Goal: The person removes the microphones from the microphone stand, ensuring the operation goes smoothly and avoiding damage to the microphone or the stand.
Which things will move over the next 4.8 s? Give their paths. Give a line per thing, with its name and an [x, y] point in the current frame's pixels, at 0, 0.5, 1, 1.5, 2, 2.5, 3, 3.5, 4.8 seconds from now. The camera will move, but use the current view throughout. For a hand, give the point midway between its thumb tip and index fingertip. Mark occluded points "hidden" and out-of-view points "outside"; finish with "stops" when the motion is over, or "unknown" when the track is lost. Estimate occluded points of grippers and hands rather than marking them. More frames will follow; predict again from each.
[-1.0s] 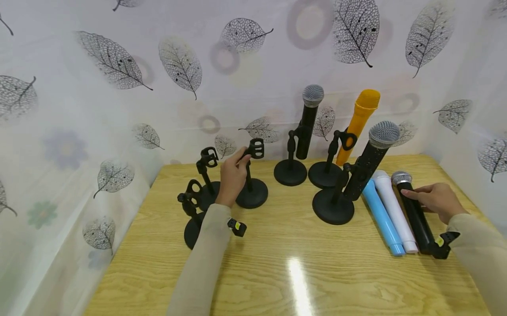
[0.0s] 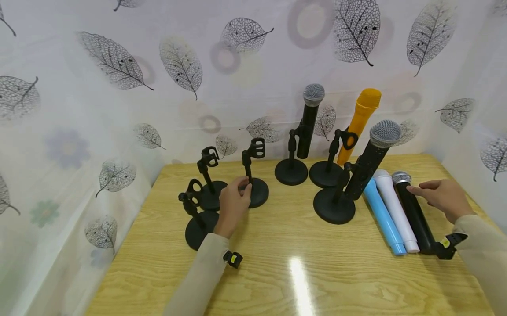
black microphone with silver head: [309, 121] [309, 121] [309, 121] [309, 121] [309, 121] [308, 121] [307, 126] [308, 133] [308, 159]
black microphone stand with ring clip: [292, 156] [292, 156] [292, 156] [292, 156] [294, 156] [294, 157] [292, 161] [291, 170] [289, 197]
left hand: [251, 181] [275, 190] [285, 170] [287, 152] [293, 138] [293, 139] [292, 146] [294, 155] [290, 186]
right hand: [419, 186] [426, 183] [393, 202] [354, 218] [332, 228] [324, 234] [319, 232] [316, 227] [313, 186]

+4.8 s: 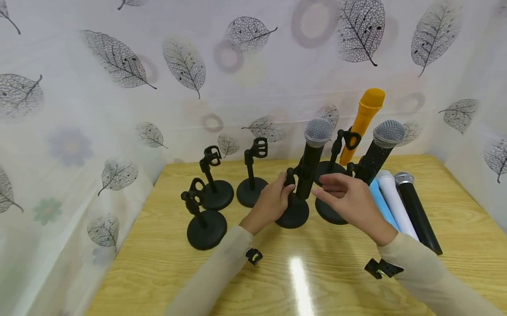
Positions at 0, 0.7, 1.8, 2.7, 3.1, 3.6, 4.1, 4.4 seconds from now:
black microphone with silver head: [311, 159] [308, 170] [300, 179] [300, 178] [302, 177] [304, 173] [306, 169] [308, 165]
black microphone stand with ring clip: [292, 197] [288, 208] [281, 218] stops
left hand: [293, 186] [288, 197] [284, 193] stops
right hand: [316, 186] [304, 174] [295, 183] [296, 183] [296, 183] [297, 181] [302, 177] [302, 174]

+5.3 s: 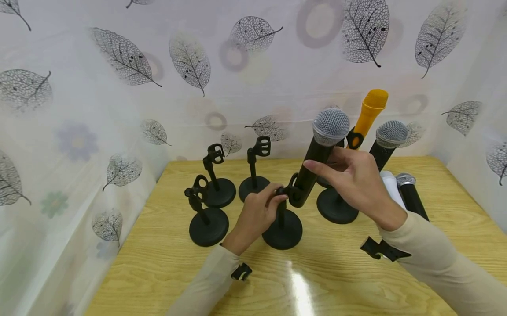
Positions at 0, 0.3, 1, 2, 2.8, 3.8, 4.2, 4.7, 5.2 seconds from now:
black microphone with silver head: [316, 157] [318, 155] [323, 151] [331, 146] [339, 143] [411, 108] [428, 112] [462, 121] [462, 145]
black microphone stand with ring clip: [282, 218] [282, 218] [282, 218] [282, 218] [283, 218] [277, 216] [265, 215] [253, 213] [247, 213]
left hand: [286, 194] [286, 195] [286, 195] [286, 194] [286, 194] [279, 192] [266, 191] [250, 190] [244, 189]
right hand: [309, 164] [311, 161] [315, 159] [323, 151] [328, 148] [399, 111] [427, 109] [456, 110] [466, 130]

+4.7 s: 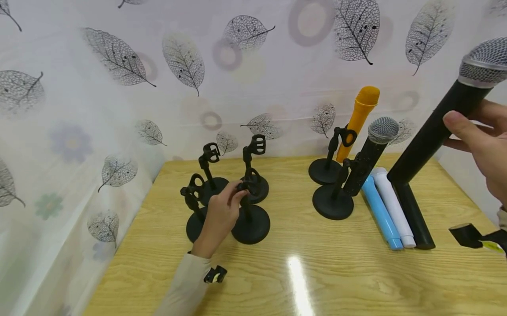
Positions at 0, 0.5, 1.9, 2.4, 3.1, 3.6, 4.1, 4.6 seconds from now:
black microphone with silver head: [448, 116] [451, 140] [436, 203] hidden hidden [428, 207] stops
left hand: [245, 188] [239, 187] [239, 187] [239, 187] [239, 188] [233, 206] [285, 228] [318, 205]
right hand: [444, 106] [454, 125] [438, 187] unknown

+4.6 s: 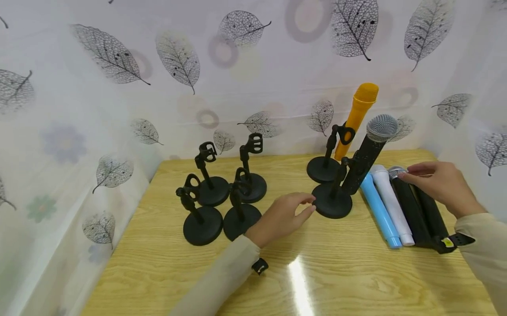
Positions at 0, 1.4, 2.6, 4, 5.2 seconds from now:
speckled black microphone: [367, 154] [365, 156] [350, 169] [323, 186] [331, 179]
black microphone stand with ring clip: [335, 188] [336, 189] [323, 202] [299, 221] [298, 222]
left hand: [316, 205] [347, 172] [331, 184] [304, 205] [302, 207]
right hand: [405, 172] [364, 158] [346, 168] [318, 189] [324, 186]

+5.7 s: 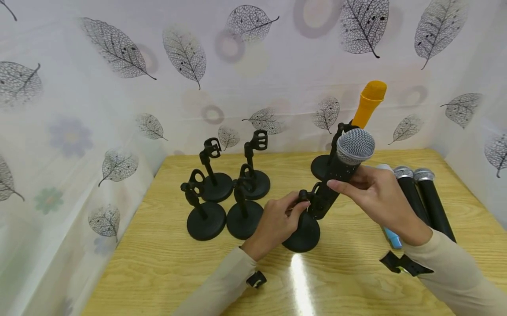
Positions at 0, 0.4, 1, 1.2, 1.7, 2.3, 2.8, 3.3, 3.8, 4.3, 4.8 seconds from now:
speckled black microphone: [339, 173] [341, 169] [347, 165] [349, 164] [354, 161] [361, 158] [366, 154] [368, 152] [373, 148] [380, 144] [383, 141]
right hand: [333, 179] [336, 177] [339, 174] [342, 173] [347, 169] [353, 164] [357, 162] [358, 161] [363, 160] [367, 155] [373, 149]

